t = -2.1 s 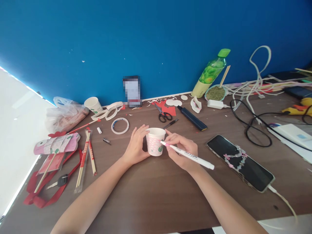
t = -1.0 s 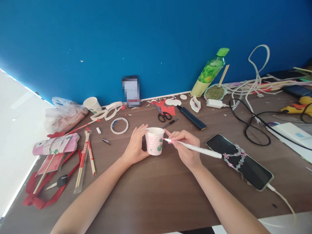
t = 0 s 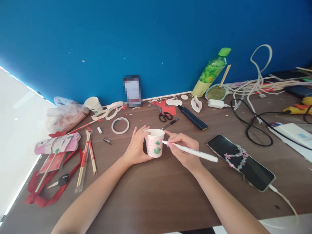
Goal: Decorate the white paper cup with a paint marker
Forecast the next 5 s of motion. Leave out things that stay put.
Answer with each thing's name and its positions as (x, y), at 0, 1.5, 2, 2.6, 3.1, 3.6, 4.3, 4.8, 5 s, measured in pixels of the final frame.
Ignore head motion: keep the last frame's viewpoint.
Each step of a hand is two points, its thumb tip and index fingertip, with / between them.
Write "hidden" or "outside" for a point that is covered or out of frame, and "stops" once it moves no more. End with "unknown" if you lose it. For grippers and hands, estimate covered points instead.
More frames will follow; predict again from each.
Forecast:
white acrylic paint marker: (190, 151) (195, 146) (192, 148) (193, 148) (197, 142) (194, 150) (195, 148) (191, 148) (192, 148)
right hand: (167, 142)/(170, 146) (171, 139)/(174, 142) (169, 139)/(174, 145) (170, 137)/(174, 144) (173, 134)/(180, 143) (170, 141)/(174, 145) (170, 140)/(176, 145) (167, 140)/(174, 144) (168, 139)/(174, 143)

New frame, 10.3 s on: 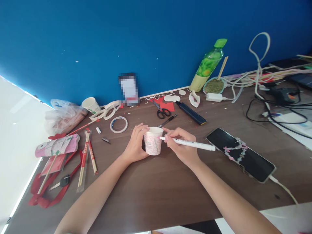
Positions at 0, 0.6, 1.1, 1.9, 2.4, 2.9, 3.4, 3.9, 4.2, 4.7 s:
white acrylic paint marker: (188, 143) (189, 142) (192, 138) (187, 143) (187, 142) (188, 143) (193, 140) (190, 145) stops
right hand: (165, 135)/(169, 142) (166, 133)/(173, 140) (170, 131)/(175, 138) (163, 138)/(167, 139) (164, 135)/(169, 138) (165, 135)/(170, 138) (170, 134)/(174, 138) (166, 138)/(171, 142) stops

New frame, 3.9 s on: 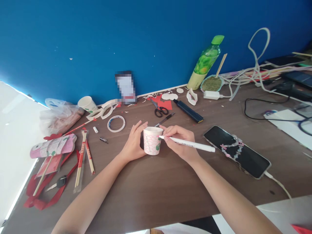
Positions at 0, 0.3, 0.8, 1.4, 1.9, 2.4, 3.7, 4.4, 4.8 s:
white paper cup with pink and green pattern: (153, 140) (153, 141) (153, 141) (150, 139) (151, 139) (147, 133) (144, 130) stops
white acrylic paint marker: (187, 143) (188, 143) (189, 142) (191, 138) (187, 144) (191, 136) (164, 138) (176, 144) (176, 148)
left hand: (154, 150)/(148, 124) (154, 150)/(148, 124) (154, 149)/(147, 124) (154, 150)/(143, 121) (155, 150)/(145, 122) (150, 145)/(137, 119) (150, 142)/(137, 121) (147, 138)/(132, 117) (148, 138)/(135, 119)
right hand: (163, 136)/(168, 140) (164, 135)/(168, 139) (164, 134)/(170, 138) (170, 129)/(171, 130) (162, 136)/(166, 138) (170, 127)/(169, 130) (150, 139)/(154, 127) (164, 133)/(160, 125) (159, 140)/(158, 139)

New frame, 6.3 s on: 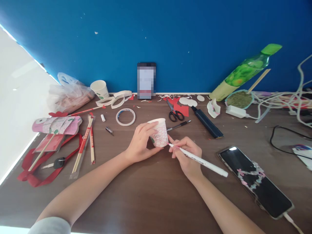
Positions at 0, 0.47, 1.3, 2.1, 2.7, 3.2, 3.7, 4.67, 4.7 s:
white acrylic paint marker: (198, 160) (197, 160) (197, 164) (190, 166) (191, 164) (196, 161) (192, 164) stops
left hand: (162, 145)/(158, 132) (162, 145)/(158, 133) (162, 145)/(158, 134) (162, 143)/(157, 138) stops
right hand: (172, 147)/(177, 151) (171, 147)/(175, 152) (172, 149)/(174, 153) (167, 149)/(167, 154) (168, 147)/(171, 154) (170, 146)/(172, 152) stops

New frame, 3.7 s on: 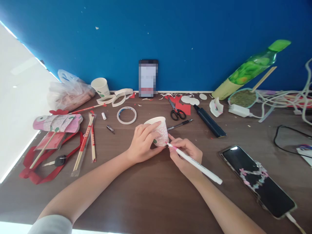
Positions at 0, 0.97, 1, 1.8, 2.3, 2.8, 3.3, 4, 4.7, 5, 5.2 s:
white acrylic paint marker: (195, 163) (196, 162) (196, 162) (198, 158) (197, 157) (198, 156) (201, 157) (200, 157) (204, 156) (202, 160) (200, 161)
right hand: (169, 147)/(173, 150) (170, 145)/(175, 149) (170, 145)/(175, 149) (172, 144)/(174, 146) (172, 143)/(174, 144) (173, 142)/(175, 144) (177, 141)/(178, 143) (175, 141)/(177, 143) (180, 140)/(180, 142) (176, 142)/(178, 145) (175, 143)/(177, 146)

